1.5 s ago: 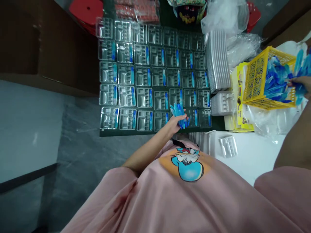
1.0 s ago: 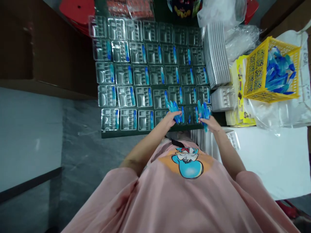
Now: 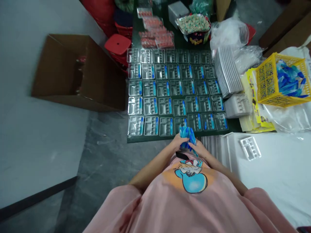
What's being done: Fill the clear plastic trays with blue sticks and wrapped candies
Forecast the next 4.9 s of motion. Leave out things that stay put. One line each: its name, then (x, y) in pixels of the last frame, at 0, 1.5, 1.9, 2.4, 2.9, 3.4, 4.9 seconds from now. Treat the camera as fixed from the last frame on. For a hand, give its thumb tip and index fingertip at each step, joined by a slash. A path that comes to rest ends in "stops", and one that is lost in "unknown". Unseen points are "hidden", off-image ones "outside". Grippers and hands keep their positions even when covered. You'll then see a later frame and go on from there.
bunch of blue sticks: (187, 137) hidden (178, 137) (165, 141) (98, 165) (118, 163) (207, 154)
blue stick: (206, 124) (206, 124) (207, 126) (200, 127) (125, 163) (143, 162) (222, 146)
right hand: (189, 143)/(188, 139) (223, 117)/(222, 118) (207, 126)/(206, 127) (197, 129)/(196, 126) (122, 167)/(119, 165) (139, 167)/(137, 166) (232, 150)/(225, 142)

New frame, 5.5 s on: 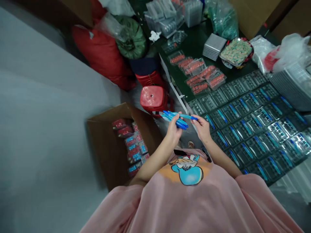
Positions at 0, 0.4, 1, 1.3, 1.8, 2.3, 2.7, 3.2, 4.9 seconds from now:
bunch of blue sticks: (174, 120) (177, 105) (162, 106) (165, 107) (181, 111) (184, 110) (186, 110) (197, 106) (214, 95)
blue stick: (188, 117) (192, 104) (178, 118) (179, 121) (201, 105) (203, 105) (204, 105) (204, 105) hidden
left hand: (179, 113)/(177, 114) (185, 102)/(183, 101) (171, 110)/(168, 107) (173, 110)/(170, 107) (186, 111)/(184, 110) unknown
right hand: (193, 120)/(192, 116) (197, 107)/(196, 103) (184, 110)/(184, 108) (173, 123)/(181, 113) (200, 107)/(201, 102) (199, 106)/(199, 102) (193, 108)/(192, 108) (208, 105)/(208, 104) (224, 94)/(222, 94)

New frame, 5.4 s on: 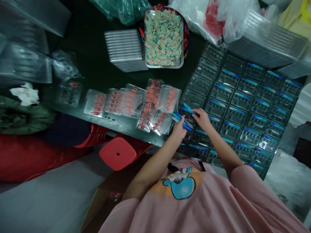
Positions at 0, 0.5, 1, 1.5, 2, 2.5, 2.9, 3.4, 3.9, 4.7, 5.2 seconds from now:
bunch of blue sticks: (182, 122) (183, 119) (189, 105) (190, 99) hidden hidden hidden hidden hidden hidden hidden
blue stick: (190, 109) (192, 94) (190, 88) stops
blue stick: hidden hidden (198, 87) (198, 79) stops
blue stick: hidden hidden hidden hidden (196, 95) (198, 91) (198, 78) (215, 50) (211, 47) stops
left hand: (184, 116)/(185, 116) (186, 113)/(186, 112) (192, 98)/(193, 96) (192, 93)/(193, 91) (198, 87)/(199, 84) (200, 82)/(201, 80) (200, 70)/(202, 70) (209, 97)/(209, 88) (204, 100)/(203, 92) stops
right hand: (192, 115)/(190, 111) (197, 96)/(194, 94) (201, 90)/(199, 88) (201, 82)/(199, 81) (210, 72)/(208, 70) (210, 64)/(208, 64) (204, 83)/(199, 78) (220, 55)/(216, 51) (216, 50)/(213, 48) (244, 53)/(242, 53) outside

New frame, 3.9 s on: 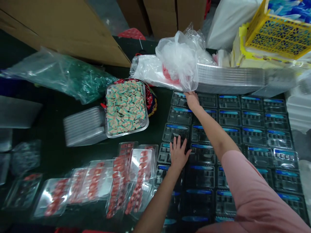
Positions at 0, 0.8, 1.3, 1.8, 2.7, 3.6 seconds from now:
blue stick: hidden hidden hidden outside (205, 95) hidden
left hand: (189, 149)/(186, 139) (188, 147)/(185, 138) (188, 147)/(186, 138) (189, 148)/(186, 138) (190, 149)/(187, 139) (178, 190)/(172, 169)
right hand: (187, 96)/(183, 95) (212, 95)/(211, 95) (293, 5)/(287, 19) outside/(299, 21) (214, 98)/(209, 96) (142, 126)/(144, 123)

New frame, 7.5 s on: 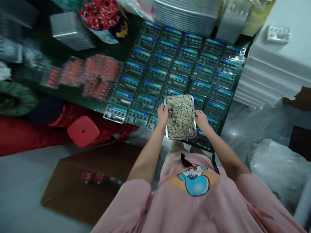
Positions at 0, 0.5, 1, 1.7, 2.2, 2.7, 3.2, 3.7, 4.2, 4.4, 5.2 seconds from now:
wrapped candy: hidden hidden hidden hidden hidden (186, 118) (196, 104) (246, 54) (225, 50) (224, 52) (225, 53)
left hand: (167, 105)/(167, 103) (180, 117)/(179, 113) (185, 117)/(184, 114) (191, 123)/(187, 123) (182, 124)/(180, 124) (187, 120)/(185, 120) (197, 106)/(194, 106) (214, 85)/(210, 85) (213, 83)/(209, 83) (213, 83)/(208, 84) (203, 100)/(199, 98)
right hand: (193, 116)/(192, 112) (191, 110)/(188, 110) (187, 114)/(184, 112) (191, 122)/(187, 121) (189, 113)/(188, 112) (187, 117)/(187, 116) (198, 105)/(195, 104) (245, 53)/(244, 55) (224, 51)/(223, 51) (224, 53)/(222, 53) (226, 50)/(225, 53)

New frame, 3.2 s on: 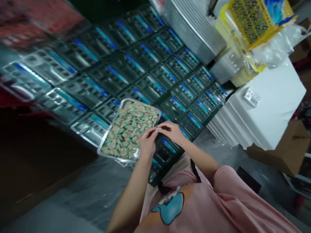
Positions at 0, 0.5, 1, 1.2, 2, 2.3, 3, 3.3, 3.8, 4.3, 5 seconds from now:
wrapped candy: (158, 129) (227, 101) (213, 87) (211, 89) stops
wrapped candy: hidden hidden hidden hidden hidden hidden (138, 114) (131, 130) (130, 130) (134, 130) (189, 112)
left hand: (159, 131)/(156, 128) (187, 116)/(184, 113) (188, 113)/(185, 111) (187, 113)/(184, 110) (168, 126)/(166, 122) (147, 132)/(145, 129) (130, 136)/(130, 130) (129, 134)/(129, 128) (127, 134)/(129, 129) (133, 132)/(133, 128) (177, 121)/(174, 117)
right hand: (158, 131)/(157, 128) (226, 100)/(225, 101) (212, 88)/(211, 87) (211, 89)/(210, 89) (213, 88)/(212, 90) (173, 108)/(172, 106) (140, 117)/(137, 116) (132, 130)/(133, 127) (134, 131)/(135, 130) (136, 131)/(134, 128) (190, 113)/(188, 110)

